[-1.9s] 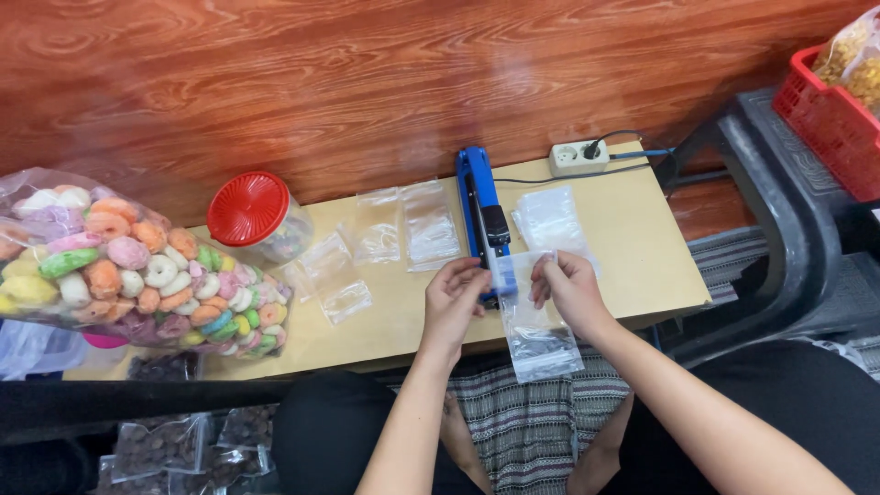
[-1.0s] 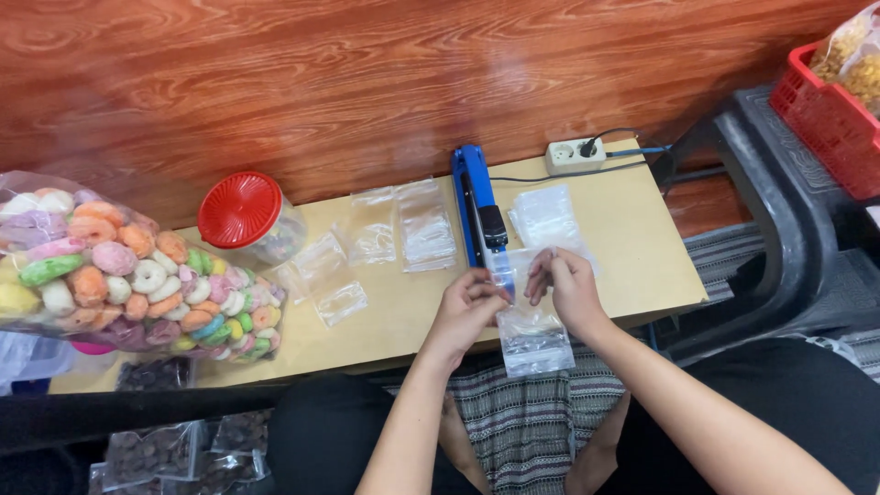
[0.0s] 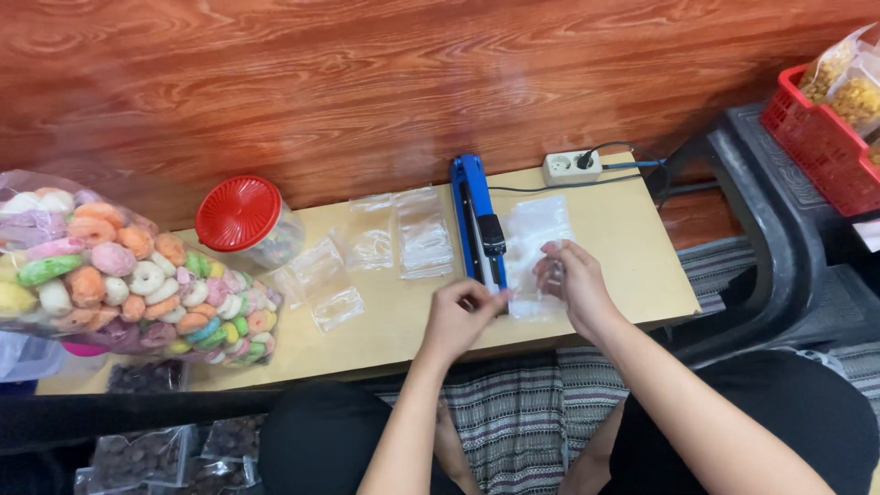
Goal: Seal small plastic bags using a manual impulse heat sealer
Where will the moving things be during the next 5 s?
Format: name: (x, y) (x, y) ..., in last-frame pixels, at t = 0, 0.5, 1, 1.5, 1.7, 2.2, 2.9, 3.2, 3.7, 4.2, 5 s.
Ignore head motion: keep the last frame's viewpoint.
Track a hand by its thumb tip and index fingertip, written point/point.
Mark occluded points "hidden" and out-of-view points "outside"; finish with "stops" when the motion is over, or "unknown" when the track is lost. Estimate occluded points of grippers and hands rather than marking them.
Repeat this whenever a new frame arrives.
stack of clear plastic bags: (542, 231) (545, 243) (568, 221) (575, 259) (574, 287) (559, 327) (555, 311) (574, 274) (559, 257) (557, 239) (557, 239)
small clear zip bag: hidden hidden hidden hidden hidden hidden hidden hidden (425, 243) (414, 242) (526, 312)
left hand: (510, 295)/(491, 306) (463, 269)/(461, 277) (560, 332)/(552, 337) (543, 301)/(521, 337) (549, 305)/(542, 302) (583, 343)/(583, 332) (562, 351)/(572, 339) (523, 301)/(531, 339) (427, 265)/(403, 265) (403, 266)/(401, 269) (513, 323)/(520, 337)
right hand: (551, 250)/(545, 248) (541, 242)/(592, 217) (586, 219)/(595, 223) (572, 258)/(578, 232) (580, 288)/(569, 259) (574, 315)/(561, 238) (571, 301)/(560, 283) (572, 254)/(567, 254) (573, 248)/(587, 213) (566, 232)/(565, 220) (529, 272)/(524, 272)

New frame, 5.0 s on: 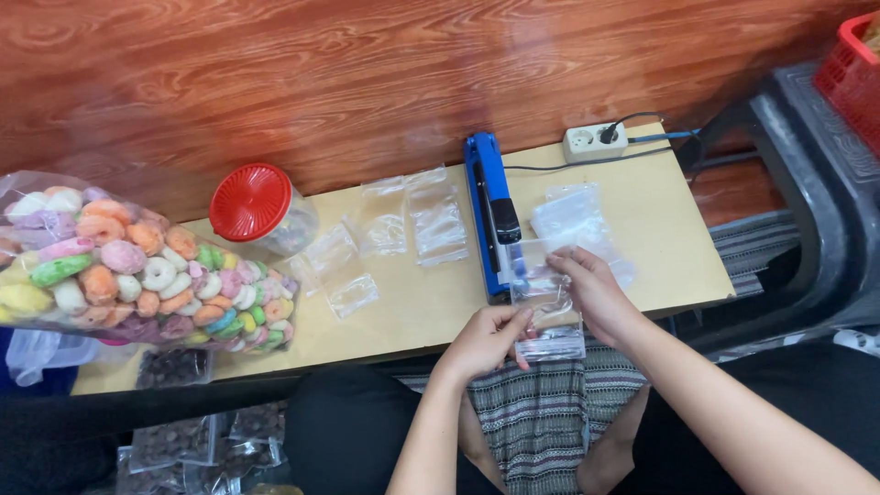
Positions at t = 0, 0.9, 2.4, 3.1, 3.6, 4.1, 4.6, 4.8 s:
left hand: (530, 311)/(539, 325) (479, 279)/(475, 295) (500, 232)/(498, 208) (502, 235)/(506, 208) (507, 246)/(508, 228) (502, 236)/(508, 219) (494, 229)/(499, 200) (503, 234)/(505, 201)
right hand: (547, 258)/(542, 258) (539, 246)/(535, 250) stops

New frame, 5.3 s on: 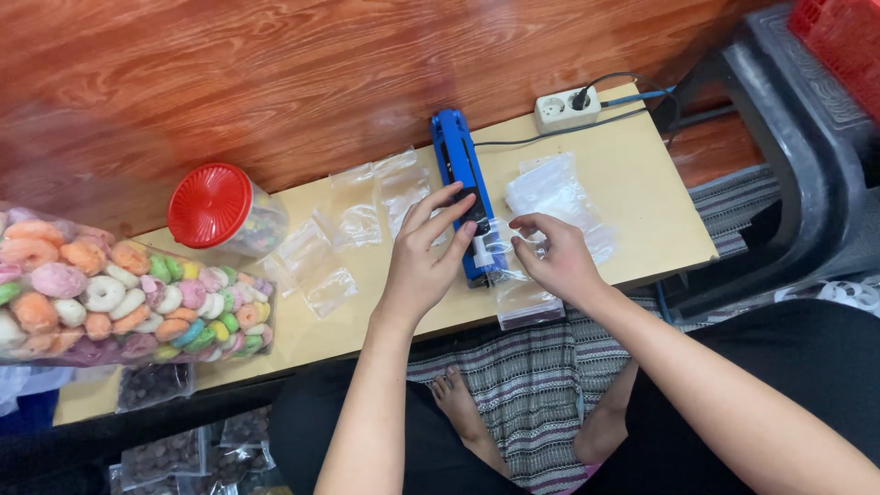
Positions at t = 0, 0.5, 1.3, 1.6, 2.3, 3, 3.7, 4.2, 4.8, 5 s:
small clear zip bag: (523, 275) (524, 275) (523, 274) (524, 274) (522, 273) (526, 276) (523, 283) (516, 289) (514, 289) (530, 302)
left hand: (472, 224)/(475, 193) (481, 248)/(484, 220) (477, 262)/(480, 240) (479, 262)/(480, 241) (480, 262)/(481, 242) (464, 261)/(458, 254) (481, 262)/(479, 255) (466, 250)/(464, 247) (471, 252)/(467, 252) (526, 278)/(512, 248)
right hand: (514, 240)/(512, 225) (515, 241)/(513, 226) (515, 241)/(511, 225) (519, 239)/(512, 225) (521, 243)/(515, 227) (529, 249)/(521, 231) (522, 258)/(514, 240) (521, 261)/(509, 242) (527, 257)/(541, 200) (521, 255)/(517, 226)

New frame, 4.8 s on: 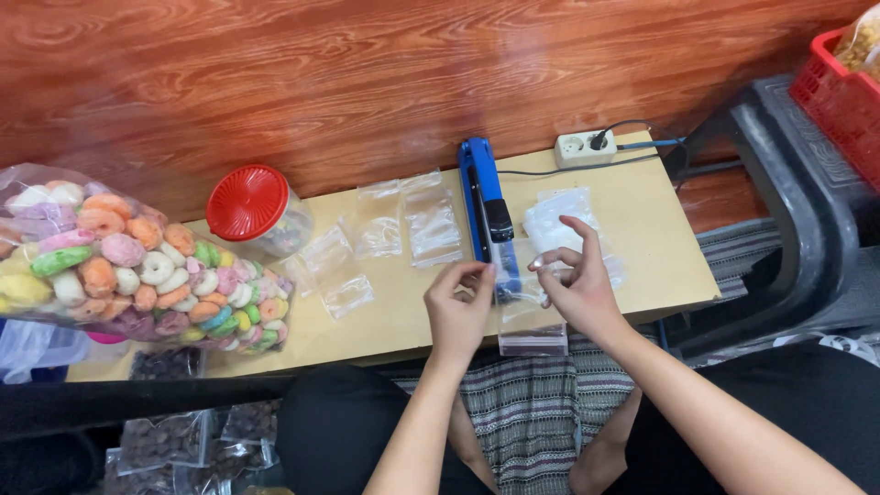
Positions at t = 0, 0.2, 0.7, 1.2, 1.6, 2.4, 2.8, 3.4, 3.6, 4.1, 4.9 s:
small clear zip bag: (529, 305) (544, 318) (528, 305) (532, 298) (534, 297) (537, 294) (537, 294) (536, 293) stops
left hand: (493, 266)/(488, 266) (543, 294)/(532, 265) (514, 277)/(520, 265) (480, 260)/(482, 256) (499, 224)/(504, 202) (498, 229)/(506, 213) (507, 247)/(506, 228) (505, 271)/(505, 253) (505, 276)/(503, 259) (505, 278)/(500, 265) (482, 217)/(468, 190)
right hand: (544, 276)/(560, 225) (539, 273)/(537, 247) (552, 253)/(539, 261) (534, 246)/(529, 257) stops

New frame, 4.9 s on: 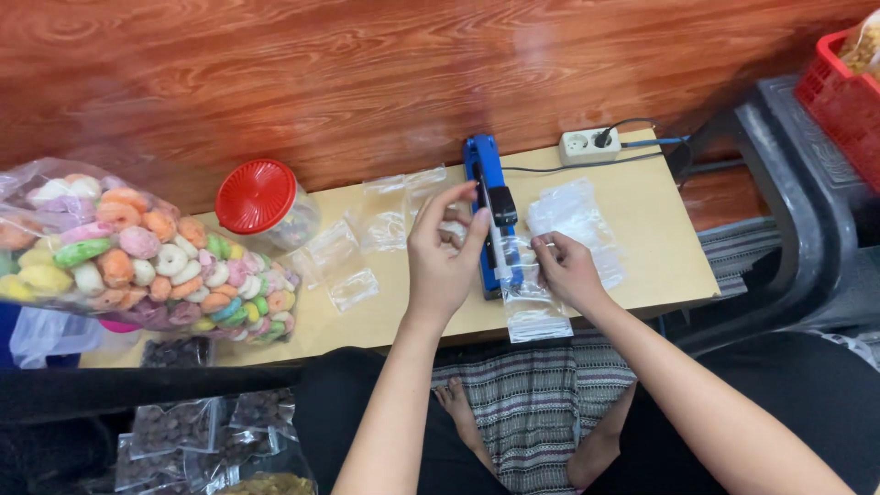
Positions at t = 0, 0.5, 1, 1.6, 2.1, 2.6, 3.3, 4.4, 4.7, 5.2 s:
small clear zip bag: (532, 289) (534, 298) (533, 304) (521, 309) (517, 309) (524, 308) (530, 306) (521, 309) (522, 310) (528, 312)
left hand: (488, 213)/(474, 186) (491, 272)/(486, 266) (491, 266)/(491, 265) (490, 264)/(490, 263) stops
right hand: (535, 241)/(529, 250) (539, 246)/(532, 256) (536, 250)/(530, 260) (529, 257)/(525, 272) (536, 252)/(524, 279) (540, 251)/(527, 265) (536, 256)/(531, 263) (541, 249)/(534, 268) (543, 253)/(534, 266) (541, 259)/(533, 258)

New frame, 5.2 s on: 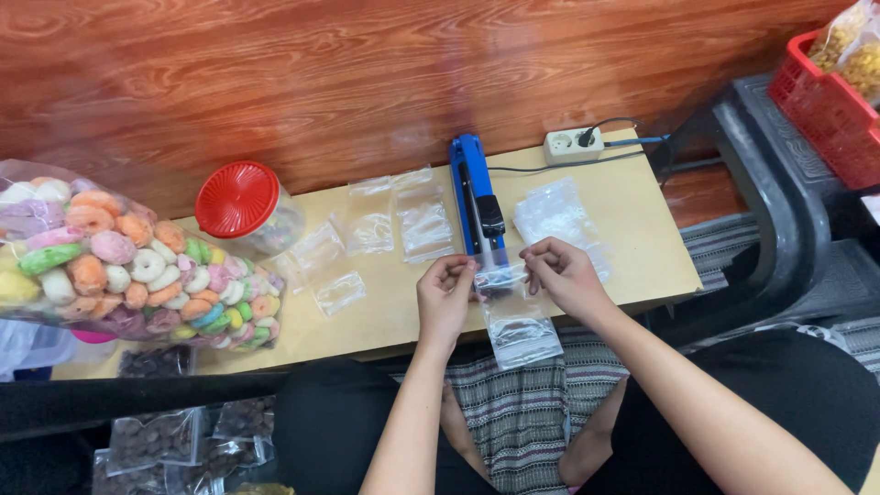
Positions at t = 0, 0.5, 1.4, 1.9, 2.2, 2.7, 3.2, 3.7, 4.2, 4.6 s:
small clear zip bag: (517, 311) (513, 309) (559, 233) hidden hidden hidden hidden hidden hidden hidden
small clear zip bag: hidden hidden (426, 232) (430, 237) (502, 287) (532, 290) (522, 287) stops
left hand: (474, 265)/(473, 260) (472, 263)/(472, 260) (433, 264)/(432, 260) (422, 270)/(432, 253) (490, 314)/(501, 303) (519, 315)/(504, 323) (482, 218)/(479, 190) (494, 220)/(498, 202) (495, 229)/(497, 208) (495, 246)/(498, 224)
right hand: (529, 258)/(520, 257) (527, 254)/(521, 259) (579, 220)/(581, 186) (551, 229)/(544, 224) (522, 249)/(503, 257) (530, 253)/(529, 242) (522, 250)/(520, 242) stops

